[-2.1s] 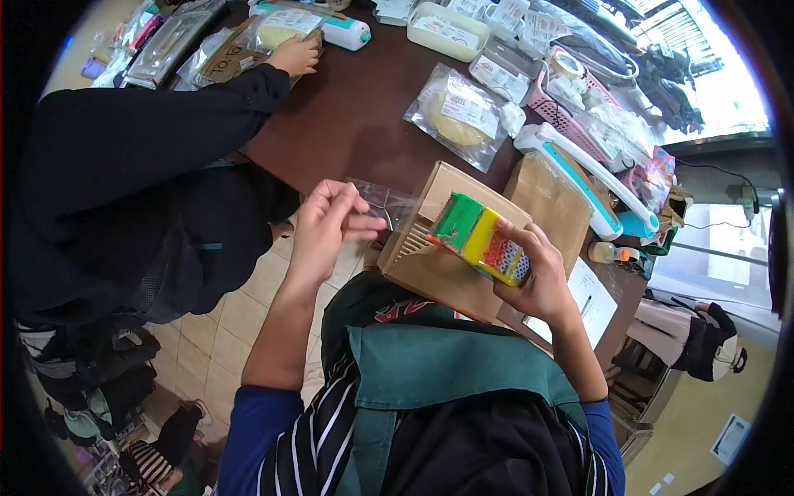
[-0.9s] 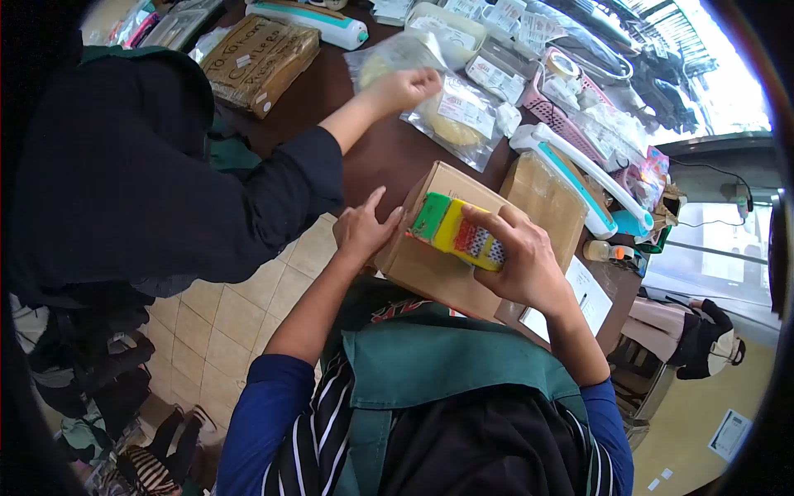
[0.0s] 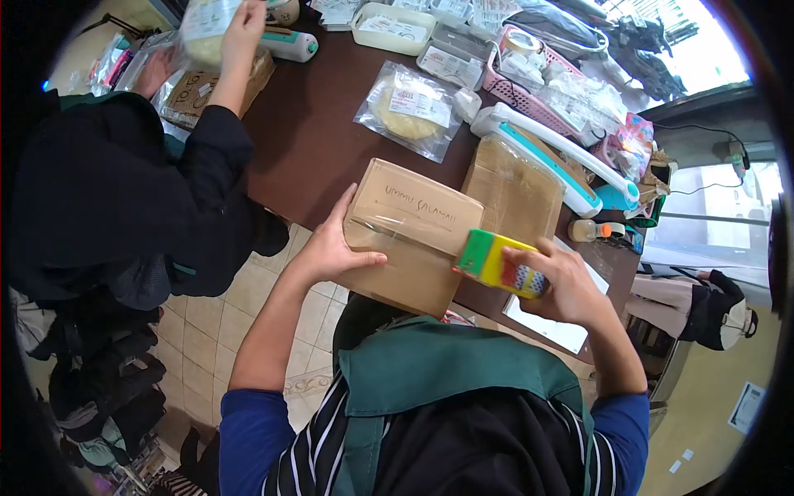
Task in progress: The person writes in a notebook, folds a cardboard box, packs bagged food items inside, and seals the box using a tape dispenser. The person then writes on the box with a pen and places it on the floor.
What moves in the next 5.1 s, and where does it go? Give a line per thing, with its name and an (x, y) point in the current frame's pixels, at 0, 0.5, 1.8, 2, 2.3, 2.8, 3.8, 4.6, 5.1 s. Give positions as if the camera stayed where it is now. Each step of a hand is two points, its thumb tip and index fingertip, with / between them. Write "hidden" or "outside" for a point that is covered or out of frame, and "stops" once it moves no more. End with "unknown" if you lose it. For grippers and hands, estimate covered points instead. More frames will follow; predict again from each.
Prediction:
green and yellow tape dispenser: (501, 263) (509, 288) (526, 255) (545, 226) stops
closed cardboard box with handwriting: (406, 236) (428, 236) (390, 217) (456, 233) (408, 223) (387, 283) (418, 400) (433, 385) (457, 410)
left hand: (385, 264)/(354, 184) (445, 274)/(457, 220) (430, 282)/(441, 258) (498, 310)/(522, 279) (340, 169)/(351, 173) (355, 263)/(354, 247) (437, 402)/(430, 399) (423, 384)/(435, 373) (518, 322)/(515, 299)
right hand: (521, 306)/(505, 257) (522, 315)/(522, 281) (528, 285)/(546, 254) (521, 259)/(539, 233) (454, 245)/(463, 222) (428, 290)/(419, 286) (413, 416)/(409, 404) (420, 385)/(420, 391) (420, 395)/(424, 387)

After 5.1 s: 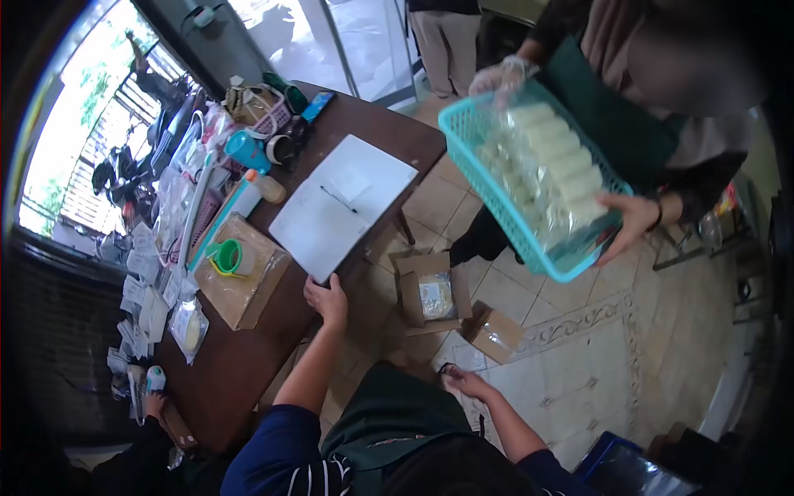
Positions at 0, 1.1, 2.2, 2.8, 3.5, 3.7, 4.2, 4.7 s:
notebook with red plaid cover: (341, 206) (298, 244) (313, 247) (307, 239) (303, 243) stops
ballpoint pen: (339, 198) (295, 240) (309, 247) (308, 243) (299, 243) stops
left hand: (333, 275)/(309, 278) (274, 287)/(274, 288) (280, 287)/(279, 273) (281, 286)/(282, 272) (277, 293)/(277, 274) (279, 290)/(278, 272) stops
right hand: (445, 382)/(448, 370) (346, 170)/(357, 144) (372, 200)/(377, 185) (362, 185)/(376, 174) (340, 274)/(344, 248) (351, 247)/(360, 230) (350, 216)/(361, 209) (391, 198)/(392, 195)

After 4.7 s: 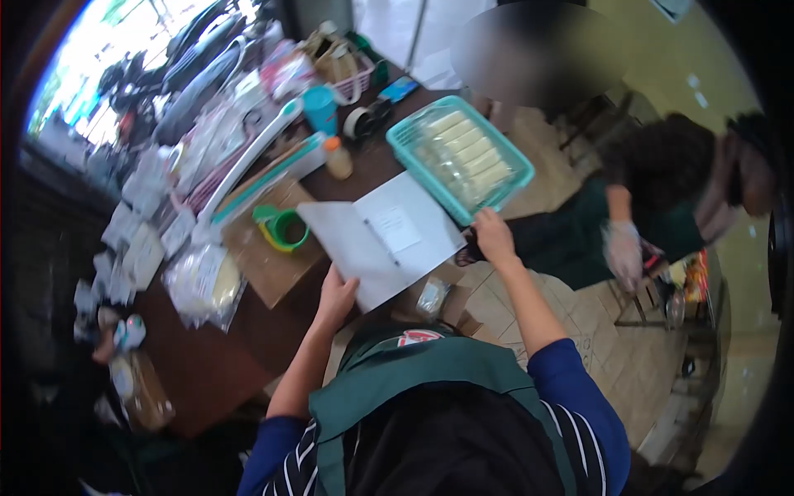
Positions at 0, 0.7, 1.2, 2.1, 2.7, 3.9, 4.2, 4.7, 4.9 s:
green and yellow tape dispenser: (282, 227) (282, 227) (282, 227) (271, 215) (387, 186) stops
notebook with red plaid cover: (381, 239) (379, 239) (378, 242) (384, 251) (317, 282) (299, 267) stops
ballpoint pen: (382, 242) (376, 232) (392, 226) (259, 250) (381, 207) (288, 225) (294, 230) stops
left hand: (355, 279)/(351, 257) (349, 288)/(334, 276) (353, 274)/(339, 265) (353, 306)/(347, 288) (281, 346)/(275, 329) (279, 258)/(261, 232) stops
right hand: (477, 224)/(478, 221) (386, 251)/(393, 246) (403, 247)/(404, 240) (275, 234)/(277, 235) (396, 206)/(398, 201) (266, 222)/(275, 231) (275, 224)/(282, 233) unknown

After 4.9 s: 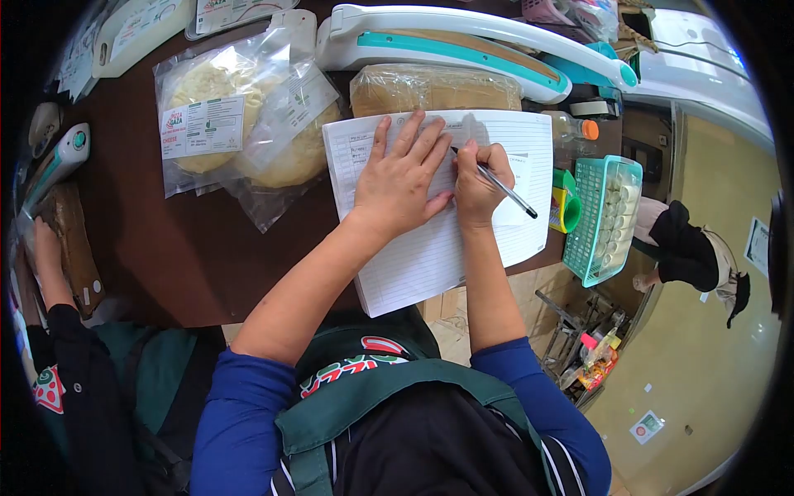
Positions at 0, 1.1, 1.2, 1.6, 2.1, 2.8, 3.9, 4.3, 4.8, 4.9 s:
notebook with red plaid cover: (437, 208) (437, 208) (437, 208) (437, 208) (437, 208) (447, 193) (441, 188) (494, 215) (523, 230) (522, 228)
ballpoint pen: (498, 184) (499, 186) (500, 185) (501, 186) (567, 181) (475, 201) (471, 203) (526, 238) (550, 250) (547, 247)
left hand: (445, 194)/(447, 138) (444, 194)/(450, 140) (445, 194)/(450, 140) (444, 194)/(451, 140) (401, 191)/(406, 141) (367, 250)/(345, 225) (370, 261)/(355, 236) (432, 270)/(424, 249) (502, 269)/(498, 249) (509, 274)/(504, 254)
right hand: (466, 145)/(474, 167) (475, 144)/(478, 169) (476, 144)/(477, 168) (480, 143)/(479, 167) (554, 162)/(545, 188) (552, 203)/(556, 203) (541, 198)/(543, 187) (576, 252)/(577, 236) (580, 266)/(583, 253) (576, 260)/(579, 248)

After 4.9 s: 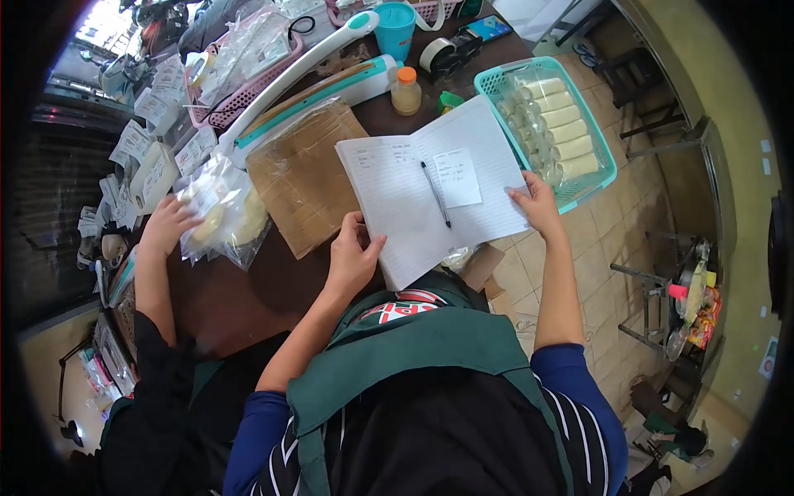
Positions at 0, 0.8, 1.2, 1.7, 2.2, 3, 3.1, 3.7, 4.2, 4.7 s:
notebook with red plaid cover: (434, 193) (432, 186) (430, 182) (436, 180) (454, 162) (460, 173) stops
left hand: (382, 234)/(370, 220) (398, 230)/(381, 211) (398, 228)/(376, 207) (389, 226)/(387, 226) (428, 265)/(432, 242) (201, 248)/(191, 249) (233, 258)/(222, 253) (327, 283)/(325, 283) (358, 327)/(358, 322) (411, 274)/(428, 252)
right hand: (510, 192)/(509, 178) (507, 174)/(517, 152) (509, 171)/(515, 154) (486, 169)/(489, 166) (468, 177)/(457, 127) (341, 271)/(353, 270) (352, 283)/(364, 282) (380, 283)/(388, 280) (406, 332)/(409, 320) (400, 349)/(410, 339)

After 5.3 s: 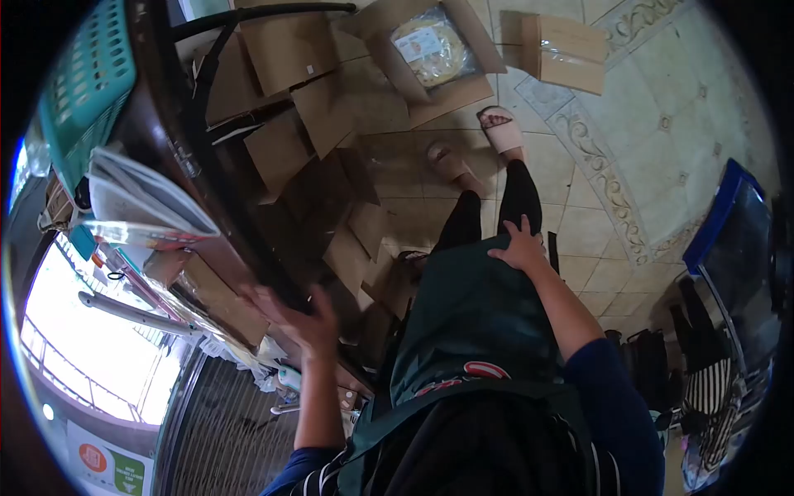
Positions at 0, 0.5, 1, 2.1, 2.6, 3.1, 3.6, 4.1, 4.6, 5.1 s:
empty open cardboard box: (292, 186) (249, 188) (310, 211) (419, 387) (462, 441) (538, 462) (572, 451) (617, 455) (526, 429) (542, 351)
left hand: (318, 286)/(268, 278) (268, 161)/(234, 184) (349, 245)/(349, 252) (479, 392)/(470, 385) (521, 440)/(494, 439) (542, 451)/(551, 437) (622, 428)/(610, 414) (609, 444)/(618, 429) (560, 415)/(560, 410) (606, 372)/(594, 370)
right hand: (491, 255)/(505, 222) (512, 258)/(524, 226) (517, 243)/(530, 215) (444, 343)/(439, 308) (426, 434)/(424, 420) outside/(488, 490) outside (554, 403)/(558, 398) (523, 423)/(505, 430) (597, 329)/(589, 291)

